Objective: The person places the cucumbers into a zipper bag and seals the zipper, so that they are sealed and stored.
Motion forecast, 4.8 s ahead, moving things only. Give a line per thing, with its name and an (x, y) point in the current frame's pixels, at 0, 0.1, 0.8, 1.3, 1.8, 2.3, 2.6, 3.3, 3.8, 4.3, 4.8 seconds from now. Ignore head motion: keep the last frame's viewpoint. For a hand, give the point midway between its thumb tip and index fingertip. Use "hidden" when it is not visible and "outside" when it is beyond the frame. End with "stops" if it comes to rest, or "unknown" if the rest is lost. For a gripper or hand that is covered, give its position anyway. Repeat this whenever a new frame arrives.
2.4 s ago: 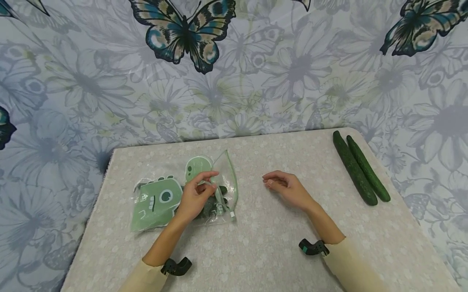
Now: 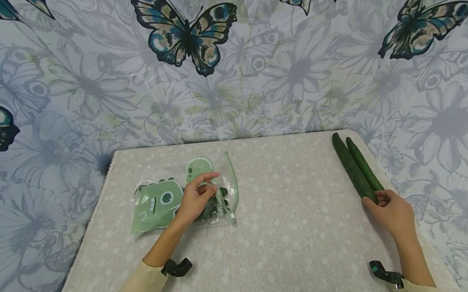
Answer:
long dark green cucumber: (355, 170) (355, 169) (363, 163) (355, 163) (340, 165) (324, 165) (311, 166) (278, 169) (276, 167) (250, 173) (231, 176)
right hand: (364, 197) (365, 195) (385, 183) (382, 181) (374, 179) (360, 176) (347, 173) (315, 168) (314, 165) (287, 164) (264, 167)

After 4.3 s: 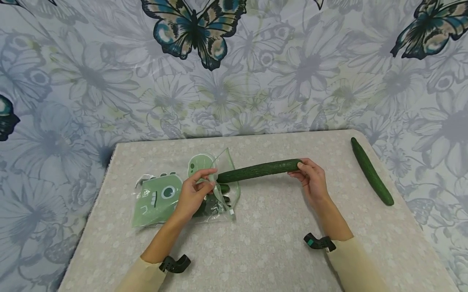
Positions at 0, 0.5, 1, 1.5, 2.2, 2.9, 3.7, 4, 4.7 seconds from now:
long dark green cucumber: (254, 171) (234, 173) (220, 172) (205, 172) (191, 173) stops
right hand: (291, 163) (268, 165) (250, 165) (236, 168) (217, 171) (223, 176) (279, 178) (316, 181) (375, 194)

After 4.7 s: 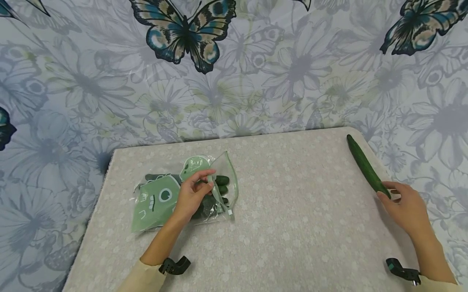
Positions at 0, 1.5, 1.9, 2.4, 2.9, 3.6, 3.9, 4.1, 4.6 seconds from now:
shorter green cucumber: (367, 169) (376, 161) (366, 160) (340, 161) (316, 162) (286, 165) (272, 166) (263, 167) (237, 168)
right hand: (372, 189) (390, 176) (386, 172) (365, 173) (344, 170) (316, 166) (301, 166) (290, 165) (265, 164)

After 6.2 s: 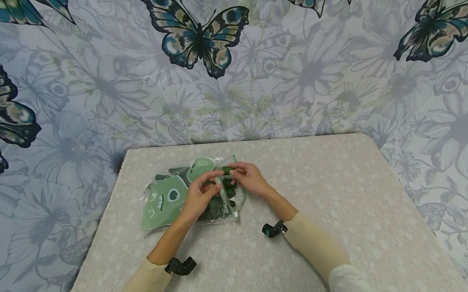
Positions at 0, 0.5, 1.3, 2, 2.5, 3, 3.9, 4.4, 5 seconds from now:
left hand: (217, 179) (218, 180) (239, 196) (226, 228) (225, 225) (228, 220) (230, 213) (230, 209) (228, 205)
right hand: (223, 170) (235, 176) (256, 191) (241, 219) (237, 221) (233, 215) (237, 210) (242, 194) (239, 174)

